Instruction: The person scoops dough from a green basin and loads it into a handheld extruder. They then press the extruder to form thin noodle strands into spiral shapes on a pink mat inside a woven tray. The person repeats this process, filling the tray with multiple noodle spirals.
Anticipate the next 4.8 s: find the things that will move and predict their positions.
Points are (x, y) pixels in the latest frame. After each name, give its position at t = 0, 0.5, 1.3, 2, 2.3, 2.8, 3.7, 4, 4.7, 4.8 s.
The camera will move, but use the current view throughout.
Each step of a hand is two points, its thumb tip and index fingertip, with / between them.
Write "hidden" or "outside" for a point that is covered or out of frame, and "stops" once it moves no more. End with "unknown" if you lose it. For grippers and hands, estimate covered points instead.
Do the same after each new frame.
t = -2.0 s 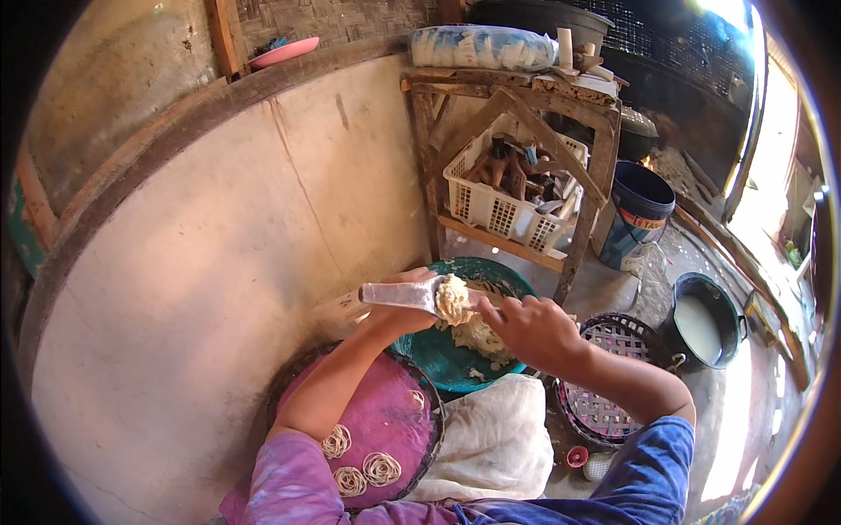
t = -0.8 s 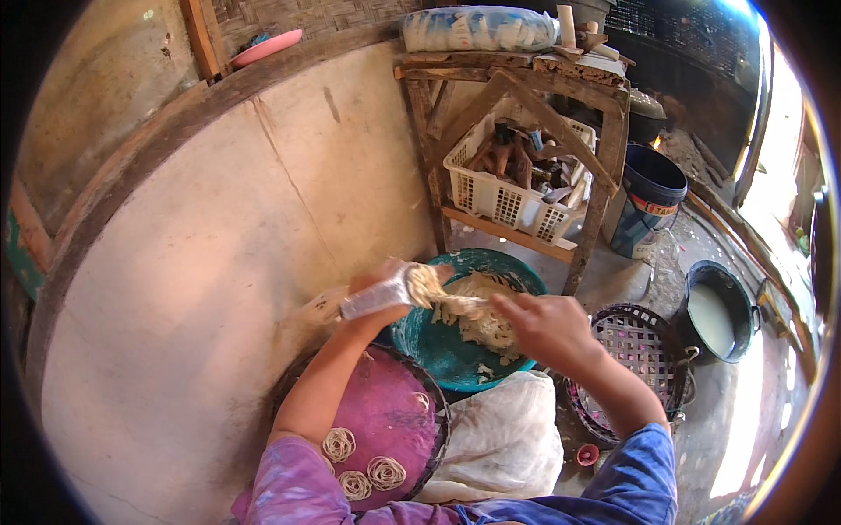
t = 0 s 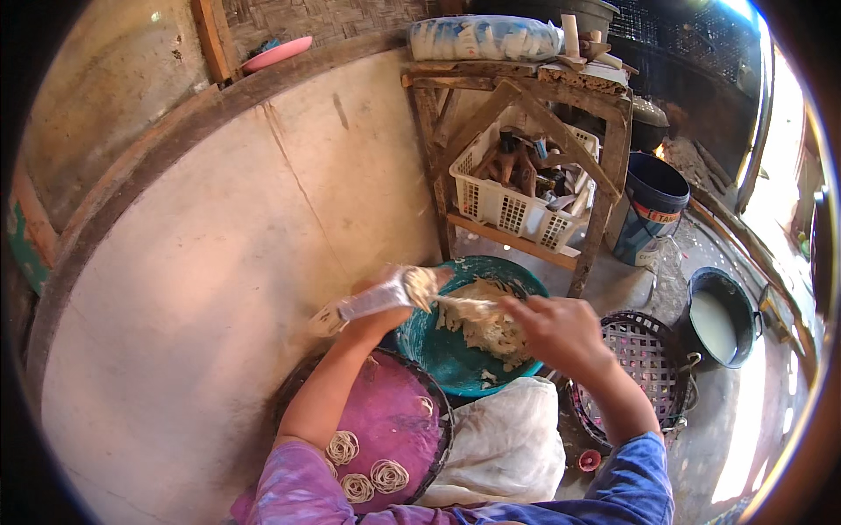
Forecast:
metal extruder body with brass tube: (409, 287) (405, 258) (318, 264) (368, 438) (385, 442) (376, 435) (382, 423) (416, 429) (406, 423) (392, 429)
wooden extruder plunger: (328, 319) (344, 324) (380, 335) (384, 411) (375, 428) (402, 393) (394, 400) (424, 407) (406, 390) (390, 395)
dough-covered metal spatula: (469, 303) (465, 279) (527, 339) stops
left hand: (422, 286)/(411, 275) (412, 257)/(410, 250) (330, 278)/(324, 272) (386, 450)/(384, 432) (401, 474)/(416, 445) (266, 323)/(318, 293) (291, 342)/(307, 340) (321, 356)/(337, 356) (287, 355)/(294, 356) (274, 349)/(280, 355)
right hand: (527, 326)/(507, 301) (497, 320)/(486, 296) (474, 342)/(457, 340) (398, 467)/(387, 384) (390, 482)/(381, 397) (490, 401)/(443, 452) (439, 418)/(456, 432) (469, 412)/(470, 428) (459, 371)/(424, 401) (462, 354)/(423, 386)

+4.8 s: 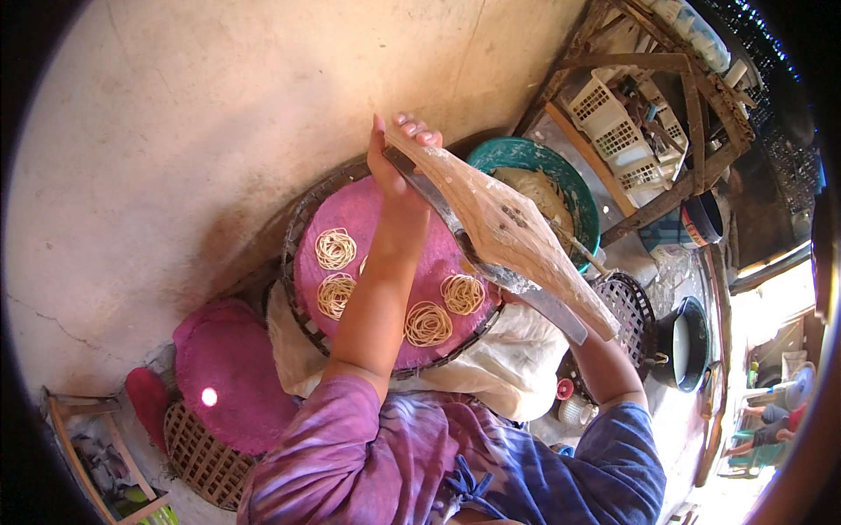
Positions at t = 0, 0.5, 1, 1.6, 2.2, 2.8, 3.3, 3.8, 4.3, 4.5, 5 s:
metal extruder body with brass tube: (489, 266) (486, 222) (491, 232) (496, 239) (451, 229) (437, 227) (462, 251) (449, 238) (455, 192) (472, 195) (475, 200)
wooden extruder plunger: (509, 226) (506, 202) (508, 204) (503, 211) (471, 202) (451, 201) (466, 224) (446, 203) (467, 167) (481, 170) (483, 174)
left hand: (374, 118)/(391, 125) (392, 115)/(427, 121) (386, 104)/(424, 114) (399, 134)/(405, 141) (356, 121)/(381, 129) (333, 123)/(352, 130) (357, 144)/(362, 160) (313, 120)/(324, 138) (361, 107)/(385, 113) (374, 113)/(390, 116) (385, 117)/(393, 124)
right hand: (565, 223)/(509, 236) (540, 218)/(522, 245) (547, 226)/(536, 266) (541, 214)/(499, 233) (517, 210)/(491, 245) (497, 205)/(499, 260) (517, 203)/(474, 246) (466, 242)/(449, 234) (505, 171)/(508, 217) (519, 164)/(524, 215) (531, 174)/(523, 220)

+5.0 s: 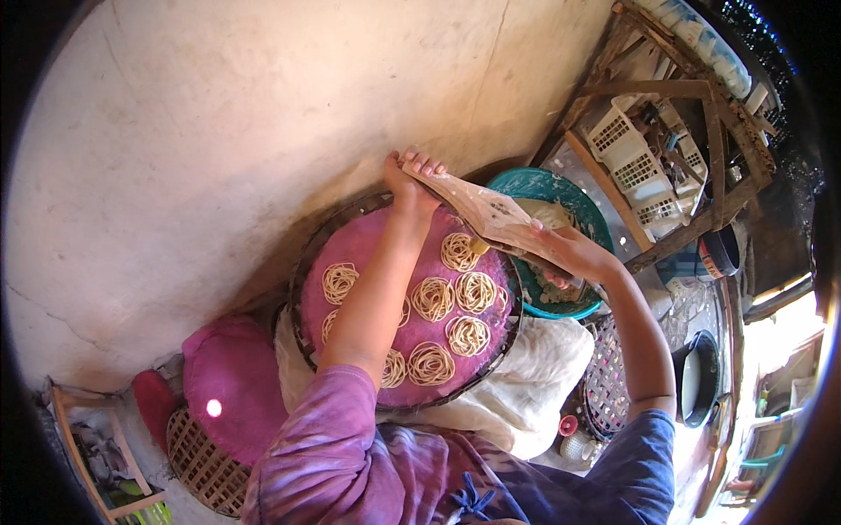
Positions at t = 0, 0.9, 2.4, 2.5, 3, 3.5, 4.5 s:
metal extruder body with brass tube: (486, 240) (431, 236) hidden hidden (271, 412) (287, 437) (257, 422)
wooden extruder plunger: (495, 214) (441, 209) (416, 209) (414, 209) (302, 441) (323, 452) (286, 441)
woven tray with pink mat: (407, 302) (407, 302) (407, 302) (407, 302) (409, 299) (413, 285) (403, 291)
left hand: (398, 149)/(406, 158) (323, 142)/(339, 155) (292, 170)/(296, 191) (282, 168)/(286, 191) (170, 346)/(208, 417) (197, 362)/(257, 402) (196, 349)/(238, 390)
right hand: (544, 217)/(534, 261) (492, 213)/(482, 251) (441, 227)/(427, 236) (435, 232)/(425, 228) (496, 229)/(483, 241) (449, 379)/(426, 378) (363, 291)/(350, 289)

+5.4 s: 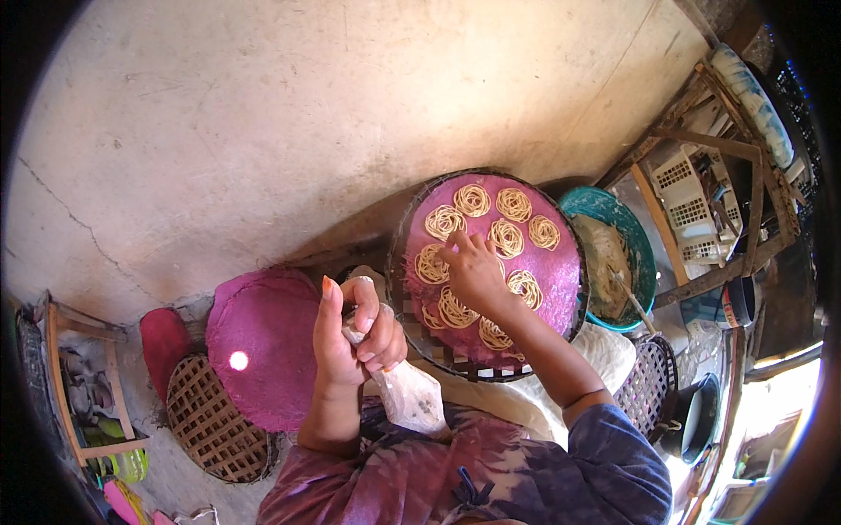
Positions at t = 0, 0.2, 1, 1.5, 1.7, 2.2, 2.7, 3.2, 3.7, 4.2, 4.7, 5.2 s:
metal extruder body with brass tube: (371, 367) (382, 363) (410, 352) (604, 285) (615, 277) (625, 215) (655, 207) (652, 231) (658, 237) (664, 214) (671, 227) (676, 221)
wooden extruder plunger: (407, 391) (424, 386) (468, 372) (664, 349) (684, 287) (629, 250) (627, 215) (620, 157) (620, 181) (609, 171) (627, 179) (634, 180)
dough-covered metal spatula: (633, 302) (633, 302) (633, 302) (633, 302) (633, 302) (633, 302) (620, 281) (597, 277) (704, 289) (709, 256) (707, 247) (717, 245)
right hand: (457, 267)/(440, 259) (456, 268)/(439, 261) (531, 377)/(519, 346) (645, 342)/(663, 284) (695, 236)/(700, 210) (666, 268)/(651, 259) (617, 297)/(618, 292) (588, 291)/(588, 290) (719, 313)/(711, 303) (716, 300)/(719, 270) (714, 280)/(713, 254) (727, 281)/(727, 254)

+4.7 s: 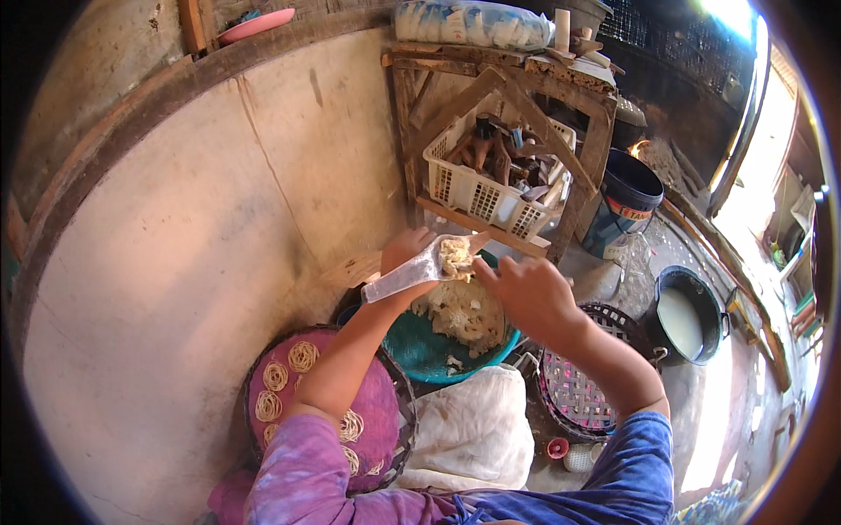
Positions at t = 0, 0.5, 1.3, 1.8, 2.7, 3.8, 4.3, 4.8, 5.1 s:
metal extruder body with brass tube: (442, 260) (437, 254) (410, 232) (291, 217) (338, 440) (326, 387) (311, 388) (329, 388) (347, 380)
wooden extruder plunger: (355, 270) (358, 268) (354, 282) (351, 294) (368, 412) (375, 332) (366, 336) (376, 341) (385, 336)
dough-covered metal spatula: (467, 265) (477, 251) (458, 246) (471, 336) stops
left hand: (447, 261)/(437, 244) (450, 253)/(441, 238) (421, 229)/(414, 217) (336, 229)/(331, 219) (372, 449)/(370, 431) (287, 292)/(304, 282) (261, 297)/(276, 291) (281, 302)/(293, 299) (284, 308)/(288, 307)
right hand: (510, 282)/(487, 259) (528, 268)/(502, 244) (489, 293)/(481, 268) (478, 324)/(478, 303) (381, 486)/(376, 390) (414, 347)/(416, 376) (402, 354)/(416, 371) (421, 359)/(424, 379) (418, 337)/(386, 365)

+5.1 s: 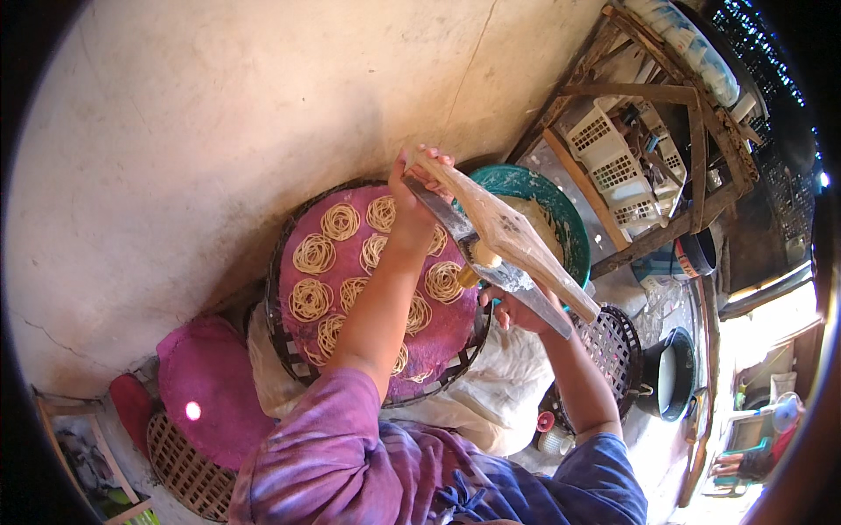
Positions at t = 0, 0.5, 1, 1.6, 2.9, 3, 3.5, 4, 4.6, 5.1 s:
metal extruder body with brass tube: (486, 265) (463, 255) (466, 312) (472, 340) (208, 421) (224, 423) (235, 422) stops
wooden extruder plunger: (510, 236) (494, 227) (503, 288) (508, 317) (225, 404) (234, 400) (243, 409) (257, 423) stops
left hand: (405, 150)/(416, 151) (362, 115)/(380, 122) (392, 170)/(425, 184) (396, 183)/(426, 204) (151, 335)/(188, 359) (188, 336)/(217, 361) (273, 356)/(269, 352) (390, 392)/(384, 388) (314, 388)/(309, 384) (314, 376)/(304, 375)
right hand: (537, 254)/(487, 266) (510, 254)/(480, 259) (545, 302)/(518, 335) (552, 331)/(531, 355) (516, 318)/(516, 320) (517, 317)/(513, 322) (518, 314)/(516, 311) (482, 255)/(479, 249) (457, 221)/(455, 220) (446, 212)/(449, 210)

